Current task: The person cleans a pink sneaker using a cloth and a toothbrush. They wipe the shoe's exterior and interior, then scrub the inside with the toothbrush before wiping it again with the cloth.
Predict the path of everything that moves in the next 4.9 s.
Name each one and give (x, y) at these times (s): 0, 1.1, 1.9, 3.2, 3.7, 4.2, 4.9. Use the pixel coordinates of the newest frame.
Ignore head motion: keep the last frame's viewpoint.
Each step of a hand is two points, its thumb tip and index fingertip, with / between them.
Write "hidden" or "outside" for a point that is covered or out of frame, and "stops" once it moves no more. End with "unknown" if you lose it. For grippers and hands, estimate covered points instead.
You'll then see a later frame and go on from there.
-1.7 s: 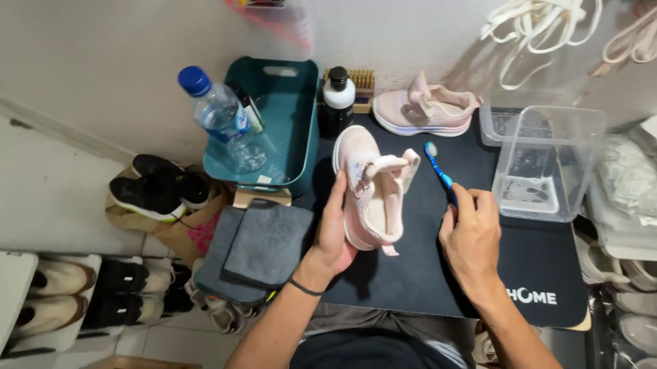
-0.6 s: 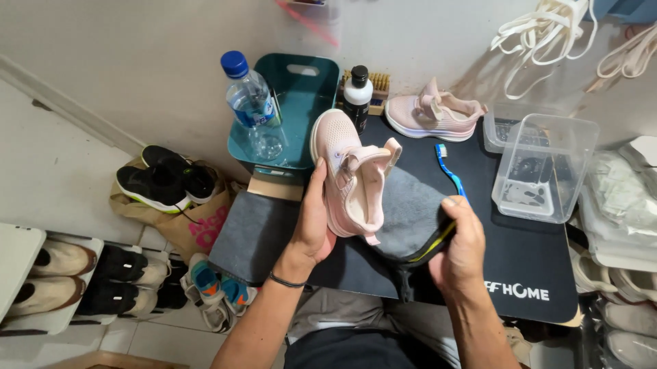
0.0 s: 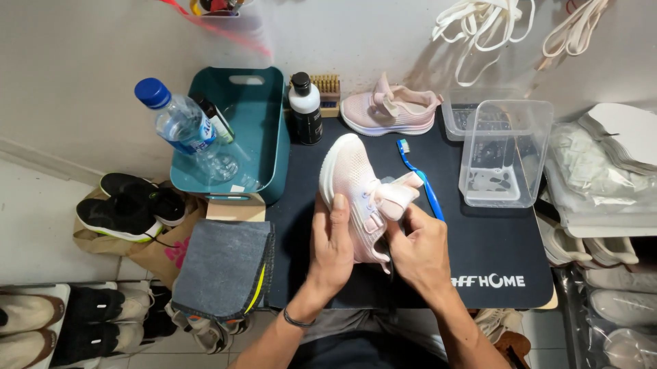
pink sneaker: (359, 200) (382, 179) (381, 170) (392, 185) (378, 181) (390, 189) (378, 214)
grey and yellow cloth: (385, 246) (409, 229) (421, 209) (432, 212) (447, 180) (416, 189) (405, 194)
left hand: (341, 201)/(330, 181) (364, 173)/(368, 160) (360, 158)/(379, 146) (364, 175)/(395, 166) (349, 175)/(356, 159) (409, 188)/(384, 146) (376, 190)/(387, 183)
right hand: (383, 210)/(390, 231) (398, 197)/(398, 175) (413, 199)/(420, 219) (427, 211)/(426, 229) (453, 194)/(435, 188) (409, 209)/(424, 219) (405, 224)/(418, 231)

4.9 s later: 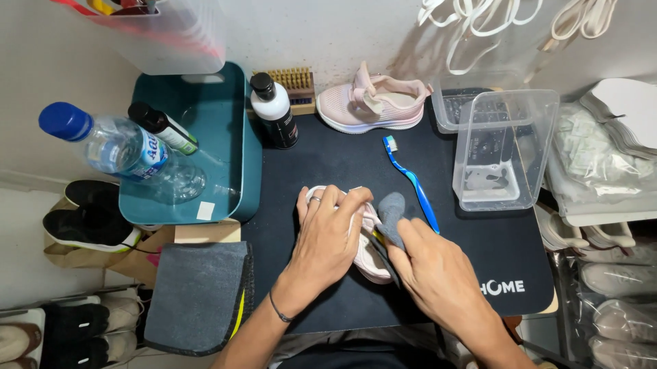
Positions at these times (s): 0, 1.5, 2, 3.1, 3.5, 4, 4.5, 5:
pink sneaker: (361, 238) (354, 228) (359, 227) (364, 226) (367, 230) (367, 229) (356, 258) (359, 246)
grey and yellow cloth: (390, 220) (386, 215) (390, 212) (404, 219) (423, 223) (412, 220) (398, 195) (394, 169)
left hand: (357, 211)/(370, 200) (364, 213)/(366, 209) (366, 206)/(365, 201) (367, 201)/(366, 200) (365, 206)/(362, 201) (365, 211)/(361, 205) (364, 191)/(367, 172) (363, 176)/(394, 191)
right hand: (392, 244)/(407, 252) (383, 243)/(391, 239) (387, 235)/(395, 233) (398, 245)/(416, 245) (416, 230)/(417, 233) (407, 242)/(416, 240) (422, 209)/(401, 212) (406, 178)/(398, 195)

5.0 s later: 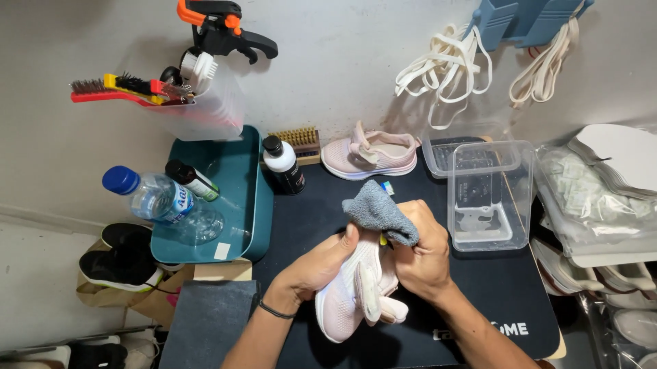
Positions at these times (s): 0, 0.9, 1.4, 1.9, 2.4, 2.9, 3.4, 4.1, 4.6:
pink sneaker: (354, 282) (346, 229) (343, 233) (348, 238) (356, 240) (353, 247) (342, 244) (350, 230) (349, 233)
grey and yellow cloth: (380, 213) (384, 230) (383, 243) (405, 246) (401, 246) (414, 259) (480, 241) (365, 274) (367, 278)
left hand: (356, 219)/(386, 232) (352, 247)/(331, 189) (337, 244)/(328, 190) (335, 244)/(329, 193) (355, 259)/(344, 202) (337, 232)/(340, 198) (316, 217)/(333, 191) (345, 260)/(330, 203) (344, 252)/(340, 202)
right hand: (390, 220)/(384, 235) (373, 251)/(366, 247) (364, 254)/(360, 230) (404, 239)/(395, 255) (388, 245)/(393, 267) (408, 276)/(406, 257) (484, 278)/(505, 244) (364, 246)/(378, 248) (371, 253)/(378, 264)

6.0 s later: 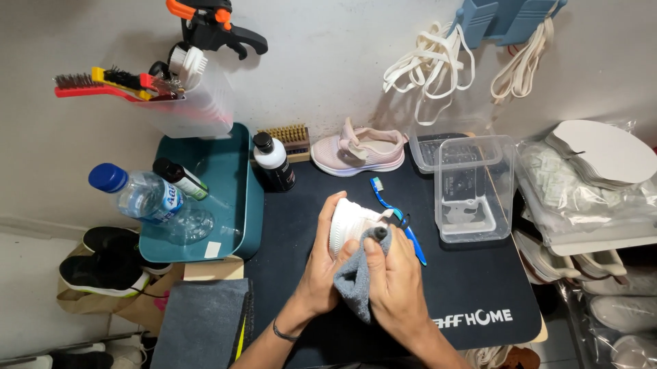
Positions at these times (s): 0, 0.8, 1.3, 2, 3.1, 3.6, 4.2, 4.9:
pink sneaker: (351, 228) (358, 226) (355, 228) (360, 226) (360, 260) (328, 254) (329, 261) (324, 296)
grey and yellow cloth: (358, 275) (355, 287) (361, 286) (365, 277) (385, 301) (411, 272) (391, 212) (323, 191)
left hand: (349, 241)/(343, 194) (352, 233)/(344, 192) (345, 224)/(340, 189) (362, 241)/(345, 195) (351, 225)/(364, 206) (302, 199)/(348, 196) (305, 204)/(351, 191) (306, 242)/(332, 253)
right hand: (372, 241)/(365, 249) (366, 261)/(373, 272) (372, 259)/(382, 273) (387, 234)/(381, 244) (395, 283)/(402, 288) (433, 237)/(427, 258) (396, 213)/(416, 207) (363, 219)/(358, 207)

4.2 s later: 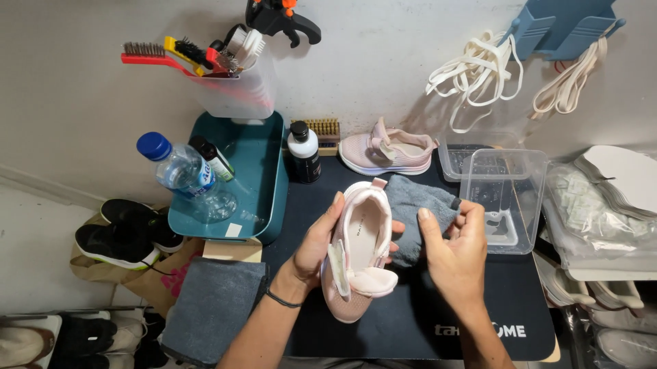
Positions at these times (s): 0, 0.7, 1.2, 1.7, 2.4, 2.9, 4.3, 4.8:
pink sneaker: (357, 251) (343, 287) (364, 288) (370, 266) (375, 265) (392, 264) (406, 256) (400, 251)
blue toothbrush: (429, 210) (429, 210) (429, 210) (429, 210) (420, 215) (508, 246) (525, 268) (439, 293)
grey and yellow cloth: (417, 213) (349, 187) stops
left hand: (340, 193)/(385, 186) (330, 232)/(354, 246) (356, 242)/(362, 252) (384, 274)/(379, 241) (377, 291)/(374, 278) (391, 282)/(389, 280) (410, 273)/(409, 268) (403, 267)/(403, 269)
right hand: (425, 213)/(445, 210) (392, 216)/(387, 203) (395, 256)/(394, 242) (403, 255)/(402, 257) (422, 239)/(433, 231) (517, 271)/(520, 266) (539, 295)/(537, 285) (441, 312)/(438, 303)

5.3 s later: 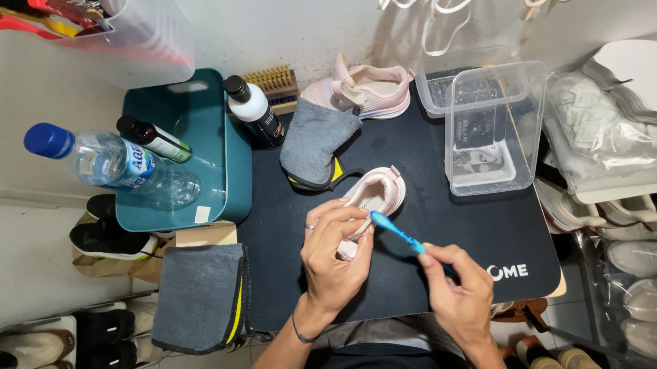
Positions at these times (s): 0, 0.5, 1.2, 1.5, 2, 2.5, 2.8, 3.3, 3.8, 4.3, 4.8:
pink sneaker: (364, 208) (363, 206) (366, 208) (369, 209) (380, 207) (381, 203) (376, 203) (377, 204) (378, 204) (384, 201) (392, 201)
blue toothbrush: (413, 243) (412, 236) (416, 218) (425, 222) (436, 215) (403, 230) (427, 210) (430, 219) (399, 233) (420, 220) (509, 196)
left hand: (369, 223)/(366, 227) (368, 221)/(360, 227) (365, 224)/(363, 221) (363, 229)/(365, 223) (376, 225)/(381, 217) (376, 220)/(379, 212) (371, 221)/(376, 211) (375, 222)/(379, 207) (370, 224)/(374, 211) (376, 219)/(383, 204) (388, 217)/(397, 205)
right hand: (425, 257)/(424, 253) (425, 250)/(423, 243) (437, 224)/(435, 222) (442, 219)/(454, 223) (452, 211)/(466, 216) (418, 226)/(427, 227) (439, 214)/(447, 215) (439, 222)/(450, 223) (411, 233)/(420, 234) (430, 224)/(441, 226) (513, 207)/(525, 215)

